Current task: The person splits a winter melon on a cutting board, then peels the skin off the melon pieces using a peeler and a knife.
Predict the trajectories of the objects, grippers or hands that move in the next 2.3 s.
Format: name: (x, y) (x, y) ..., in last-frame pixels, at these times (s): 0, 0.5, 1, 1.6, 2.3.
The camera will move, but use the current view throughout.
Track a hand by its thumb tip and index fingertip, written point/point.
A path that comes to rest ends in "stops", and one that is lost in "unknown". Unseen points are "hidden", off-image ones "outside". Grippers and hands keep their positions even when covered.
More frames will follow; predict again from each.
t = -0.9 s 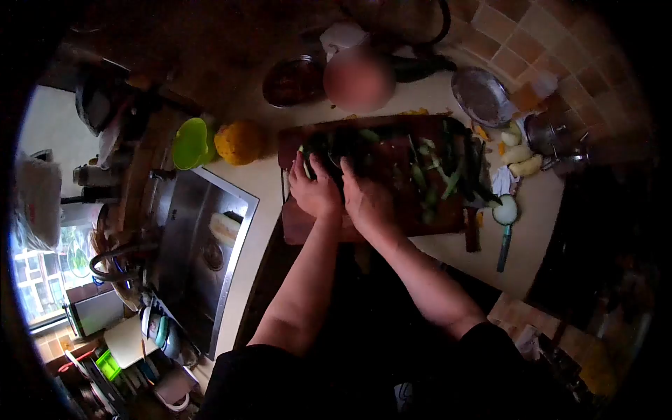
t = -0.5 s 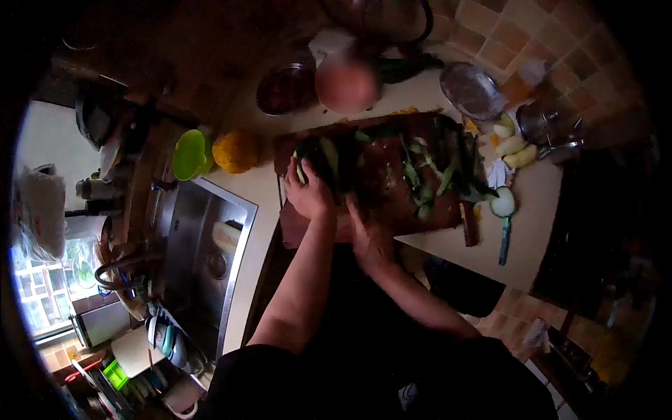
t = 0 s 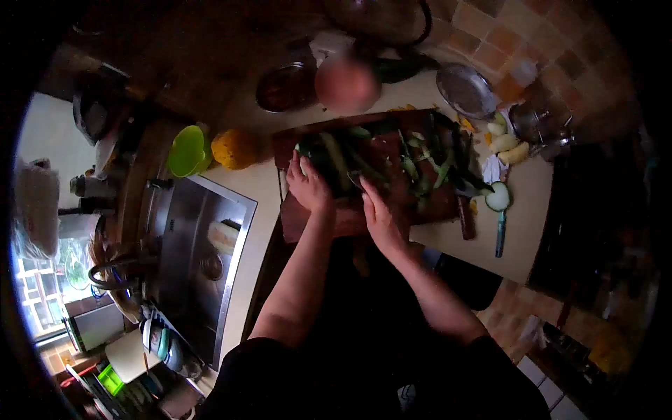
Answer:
dark green winter melon piece: (327, 162) (316, 155) (316, 148) (328, 168) (325, 165)
vegetable peeler: (356, 178) (320, 131) (328, 146) (337, 164) (341, 161)
left hand: (303, 158)/(295, 152) (303, 161)/(296, 156) (301, 158)/(296, 153) (325, 127)/(304, 130) (297, 126)/(303, 127)
right hand: (366, 196)/(365, 177) (329, 141)/(329, 134) (337, 179)/(331, 154) (347, 194)/(338, 166) (350, 179)/(353, 158)

